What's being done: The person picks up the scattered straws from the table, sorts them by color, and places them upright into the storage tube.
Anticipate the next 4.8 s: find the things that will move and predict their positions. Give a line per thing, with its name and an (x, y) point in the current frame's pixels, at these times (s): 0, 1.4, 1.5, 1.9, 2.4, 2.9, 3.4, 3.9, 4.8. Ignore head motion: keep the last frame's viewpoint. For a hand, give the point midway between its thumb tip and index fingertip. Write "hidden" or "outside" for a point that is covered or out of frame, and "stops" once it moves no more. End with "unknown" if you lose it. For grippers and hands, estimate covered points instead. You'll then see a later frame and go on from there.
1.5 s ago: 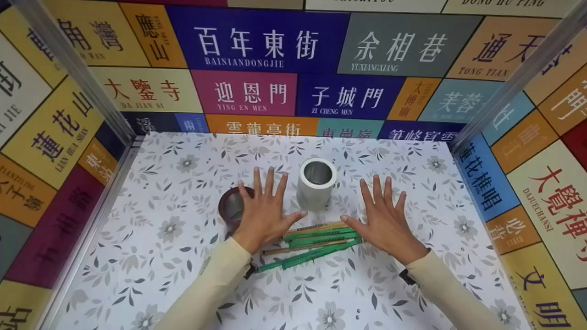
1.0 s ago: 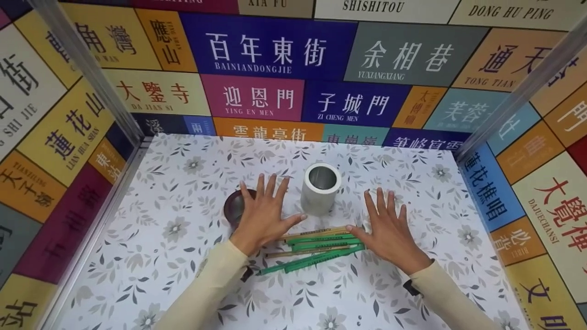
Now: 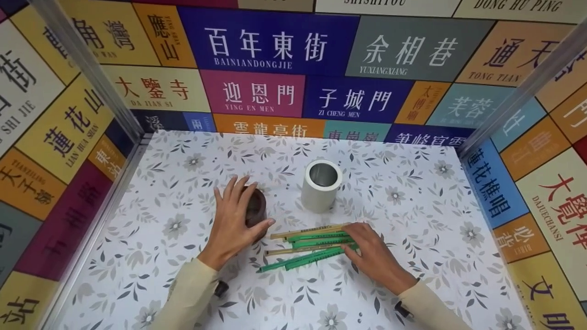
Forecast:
green wrapped straw: (323, 255) (322, 256) (323, 256) (324, 257) (324, 257) (325, 242) (313, 215) (295, 180) (255, 210)
left hand: (271, 196) (245, 212) stops
right hand: (346, 232) (331, 251) (331, 252) (336, 250) (340, 249) (331, 241) (319, 217) (294, 185) (285, 206)

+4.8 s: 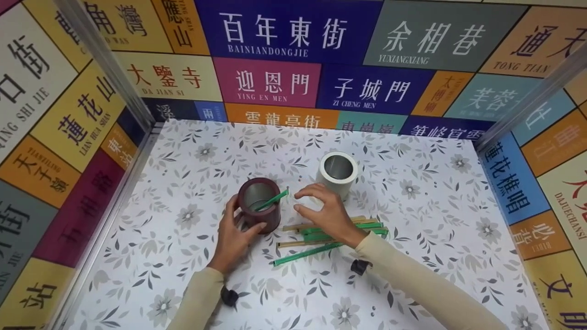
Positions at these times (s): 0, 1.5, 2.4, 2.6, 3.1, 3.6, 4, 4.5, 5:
green wrapped straw: (313, 251) (313, 251) (314, 248) (316, 250) (326, 231) (322, 209) (317, 188) (313, 166) (301, 153)
right hand: (300, 199) (332, 243) (332, 243) (334, 241) (346, 231) (342, 217) (329, 203) (315, 180) (298, 167)

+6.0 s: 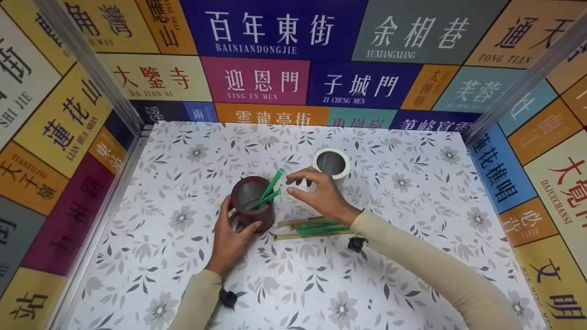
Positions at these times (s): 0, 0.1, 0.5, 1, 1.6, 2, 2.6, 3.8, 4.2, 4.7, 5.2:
green wrapped straw: (333, 224) (333, 224) (333, 224) (333, 224) (334, 223) (334, 223) (336, 223) (328, 194) (325, 179) (314, 163) (294, 158)
right hand: (293, 181) (299, 186) (320, 203) (335, 214) (342, 217) (343, 218) (344, 221) (332, 196) (328, 185) (314, 166) (295, 161)

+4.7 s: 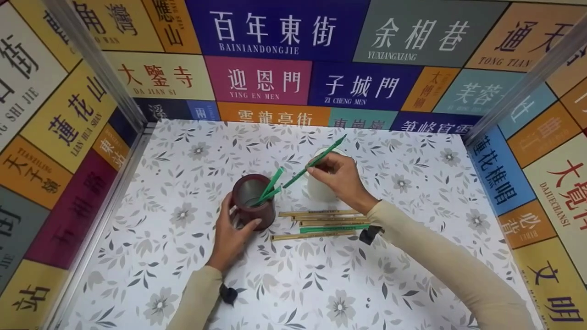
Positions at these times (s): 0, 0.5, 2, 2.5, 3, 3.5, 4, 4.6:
green wrapped straw: (315, 161) (294, 156) (266, 190) stops
green wrapped straw: (338, 228) (338, 228) (338, 228) (338, 228) (339, 228) (338, 228) (336, 224) (335, 209)
right hand: (314, 165) (295, 159) (322, 200) (339, 216) (342, 224) (342, 226) (340, 222) (342, 207)

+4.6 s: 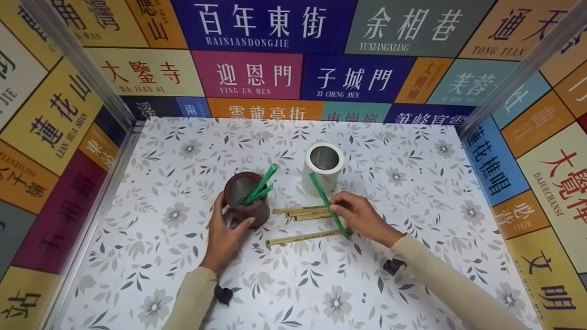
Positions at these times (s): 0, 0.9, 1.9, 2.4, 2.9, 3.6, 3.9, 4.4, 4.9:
green wrapped straw: (329, 205) (327, 183) (306, 150) (274, 171) (258, 186) stops
left hand: (247, 198) (247, 198) (247, 198) (247, 197) (247, 198) (248, 198) (248, 198) (245, 200) (242, 219)
right hand: (336, 203) (330, 184) (306, 155) (280, 169) (287, 176) (316, 173) (329, 168) (350, 159) (341, 166)

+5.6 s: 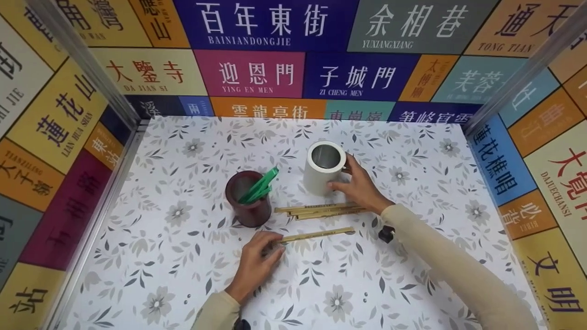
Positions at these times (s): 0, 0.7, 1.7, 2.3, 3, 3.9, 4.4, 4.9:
tan paper-wrapped straw: (312, 236) (313, 234) (314, 226) (320, 198) (333, 146) (310, 145) (314, 150) (315, 164)
left hand: (290, 237) (314, 233) (306, 229) (319, 204) (335, 157) (325, 145) (328, 152) (322, 158)

